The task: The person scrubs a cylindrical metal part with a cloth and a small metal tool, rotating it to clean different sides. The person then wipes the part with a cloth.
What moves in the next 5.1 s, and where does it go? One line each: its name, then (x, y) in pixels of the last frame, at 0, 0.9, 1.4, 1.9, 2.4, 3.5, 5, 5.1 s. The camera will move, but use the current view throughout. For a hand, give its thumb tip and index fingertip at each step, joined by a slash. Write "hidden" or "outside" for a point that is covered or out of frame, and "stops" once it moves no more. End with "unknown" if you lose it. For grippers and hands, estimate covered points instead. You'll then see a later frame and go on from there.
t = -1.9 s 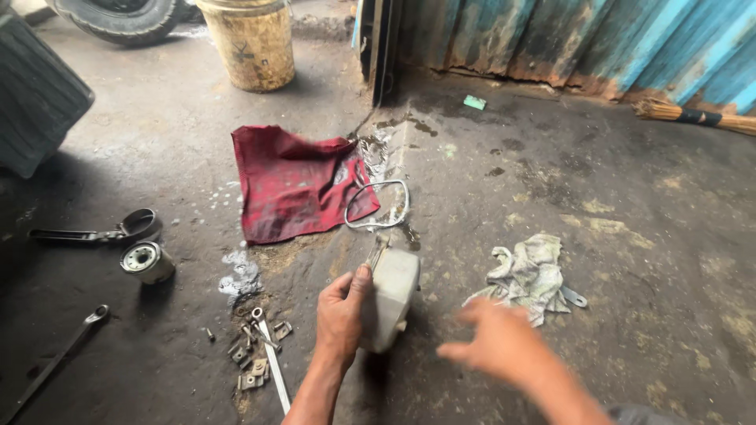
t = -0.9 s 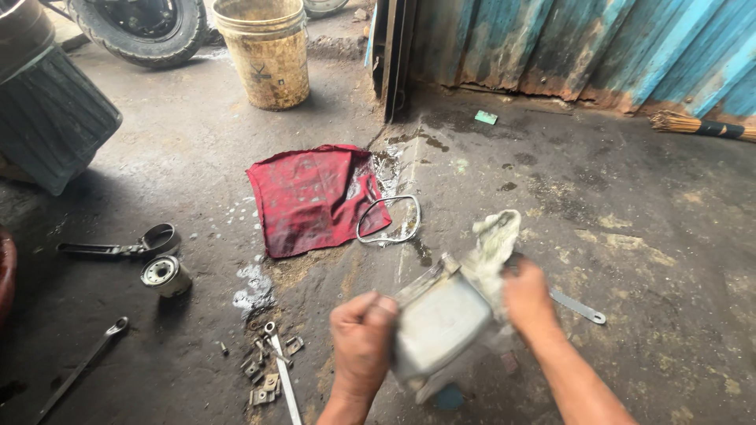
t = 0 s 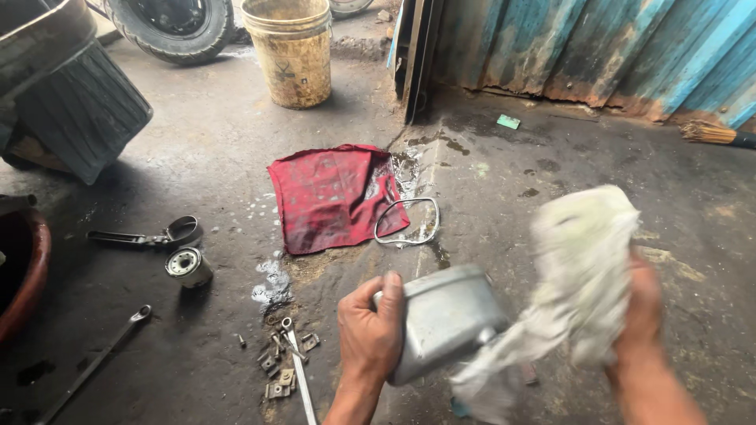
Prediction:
silver metal valve cover: (445, 321) (400, 301) (408, 325) stops
dirty white rag: (567, 289) (538, 322) (553, 327) stops
small blue-gray sandpaper piece: (458, 407) (458, 407) (450, 390) (481, 314) (399, 348) (434, 335) hidden hidden
left hand: (396, 275)/(403, 299) (326, 288)/(327, 278) (349, 294)/(359, 327) (357, 293)/(366, 328) stops
right hand: (504, 259)/(505, 248) (566, 273)/(577, 259) (457, 414)/(448, 395) (476, 310)/(474, 302) (438, 345)/(433, 323) (423, 344)/(428, 316) (425, 334)/(419, 323) (428, 330)/(421, 320)

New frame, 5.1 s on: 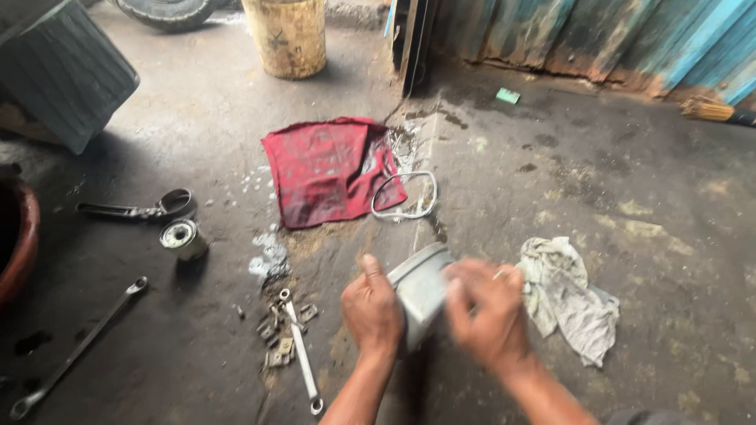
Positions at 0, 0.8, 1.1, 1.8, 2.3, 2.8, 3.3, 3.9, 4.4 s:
silver metal valve cover: (423, 293) (423, 284) (415, 288) (417, 286) (418, 289) (413, 280) (418, 284) (410, 276) (409, 277)
small blue-gray sandpaper piece: hidden (419, 322) (438, 306) (439, 300) (447, 294) (435, 308) (457, 288) hidden hidden
left hand: (366, 260)/(383, 299) (365, 250)/(382, 290) (365, 254)/(382, 294) (367, 250)/(383, 292) (365, 252)/(382, 293) (357, 239)/(379, 285) (365, 245)/(389, 290) (359, 235)/(393, 251) (359, 237)/(389, 264)
right hand: (443, 297)/(436, 288) (420, 324)/(421, 307) (424, 315)/(423, 307) (423, 307)/(422, 302) (431, 305)/(430, 294) (422, 318)/(426, 303) (441, 285)/(444, 272) (419, 388)/(425, 384) (384, 419)/(383, 409)

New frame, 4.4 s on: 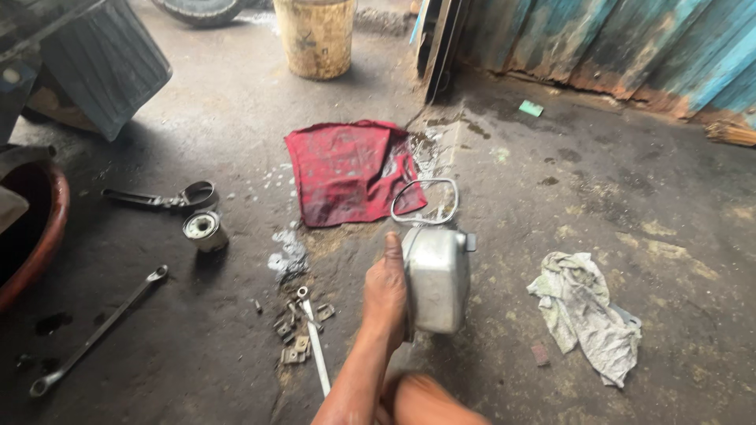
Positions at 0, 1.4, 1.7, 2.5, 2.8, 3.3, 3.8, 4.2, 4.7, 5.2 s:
silver metal valve cover: (436, 280) (459, 264) (456, 306) (456, 301) (457, 306) (455, 307) (461, 305) (478, 285) (464, 299) (458, 298)
left hand: (390, 237)/(414, 266) (425, 247)/(432, 290) (448, 257)/(451, 292) (434, 255)/(431, 298) (436, 255)/(434, 296) (435, 255)/(430, 300) (438, 259)/(431, 301) (435, 258)/(434, 298) (431, 253)/(425, 296) (418, 255)/(422, 299)
right hand: (404, 420)/(402, 410) (442, 314)/(446, 274) (483, 292)/(477, 263) (480, 314)/(478, 273) (477, 308)/(472, 263) (467, 317)/(468, 275) (474, 292)/(487, 256) (447, 347)/(470, 291) (470, 305)/(490, 268) (464, 331)/(475, 286)

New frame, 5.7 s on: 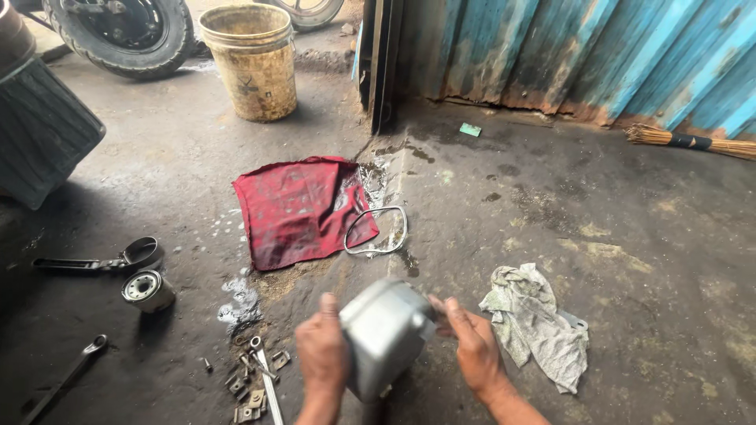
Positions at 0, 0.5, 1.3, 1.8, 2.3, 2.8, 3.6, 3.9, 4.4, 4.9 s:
silver metal valve cover: (384, 336) (378, 345) (375, 347) (364, 339) (359, 339) (363, 340) (368, 335) (372, 349) (380, 349) (384, 359)
small blue-gray sandpaper piece: (437, 314) (423, 303) (402, 327) (388, 343) (404, 331) (417, 321) (402, 326) hidden hidden hidden
left hand: (328, 296)/(341, 339) (312, 293)/(346, 307) (307, 292)/(335, 319) (291, 303)/(318, 322) (293, 302)/(322, 323) (286, 307)/(315, 317) (314, 300)/(342, 306) (336, 295)/(362, 316) (352, 293)/(365, 321) (359, 299)/(367, 328)
right hand: (451, 301)/(430, 296) (425, 331)/(412, 299) (426, 347)/(411, 297) (369, 404)/(394, 334) (364, 385)/(396, 316) (412, 329)/(411, 304) (413, 344)/(403, 326) (381, 358)/(375, 341) (396, 349)/(387, 335) (394, 355)/(387, 339)

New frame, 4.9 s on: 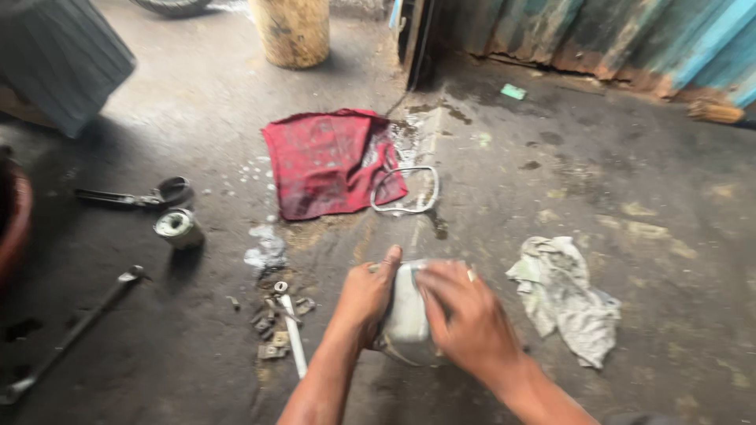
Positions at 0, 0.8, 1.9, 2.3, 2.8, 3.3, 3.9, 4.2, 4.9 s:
silver metal valve cover: (413, 313) (428, 302) (431, 316) (431, 315) (424, 317) (439, 300) (445, 300) (445, 304) (455, 307)
small blue-gray sandpaper piece: hidden (420, 326) hidden hidden hidden (427, 308) hidden hidden (444, 315)
left hand: (394, 253)/(397, 282) (400, 246)/(402, 277) (414, 254)/(422, 271) (419, 256)/(426, 279) (414, 251)/(429, 269) (415, 252)/(427, 267) (423, 257)/(426, 270) (423, 257)/(426, 270) (434, 257)/(435, 265)
right hand: (430, 308)/(424, 292) (429, 327)/(424, 313) (453, 300)/(440, 270) (448, 317)/(434, 278) (436, 331)/(425, 289) (434, 360)/(428, 303) (446, 362)/(446, 301) (455, 364)/(448, 305) (447, 374)/(443, 312)

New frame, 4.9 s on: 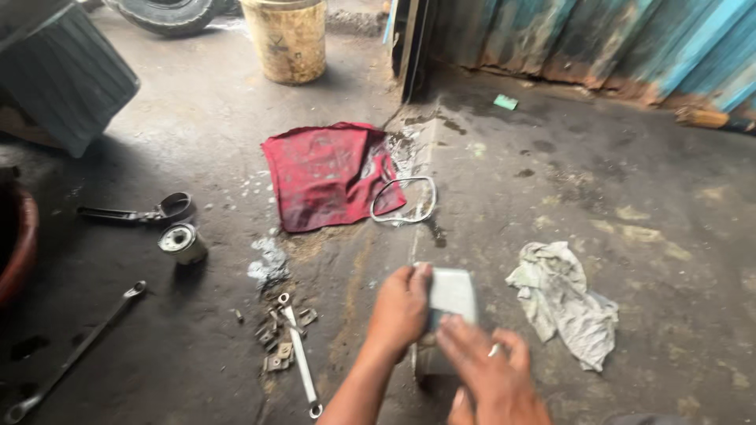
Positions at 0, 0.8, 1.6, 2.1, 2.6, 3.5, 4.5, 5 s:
silver metal valve cover: (446, 312) (437, 317) (427, 308) (442, 308) (437, 310) (444, 314) (408, 309) (414, 312)
small blue-gray sandpaper piece: (436, 320) hidden hidden hidden hidden (470, 311) (413, 309) hidden
left hand: (424, 263)/(425, 271) (423, 262)/(423, 273) (408, 260)/(408, 274) (425, 259)/(420, 269) (422, 260)/(421, 269) (422, 260)/(418, 270) (393, 257)/(403, 271) (405, 260)/(410, 273)
right hand: (441, 378)/(435, 317) (452, 334)/(447, 281) (445, 356)/(433, 295) (459, 361)/(445, 300) (461, 318)/(458, 270) (476, 372)/(469, 303) (423, 357)/(421, 302) (431, 336)/(422, 282)

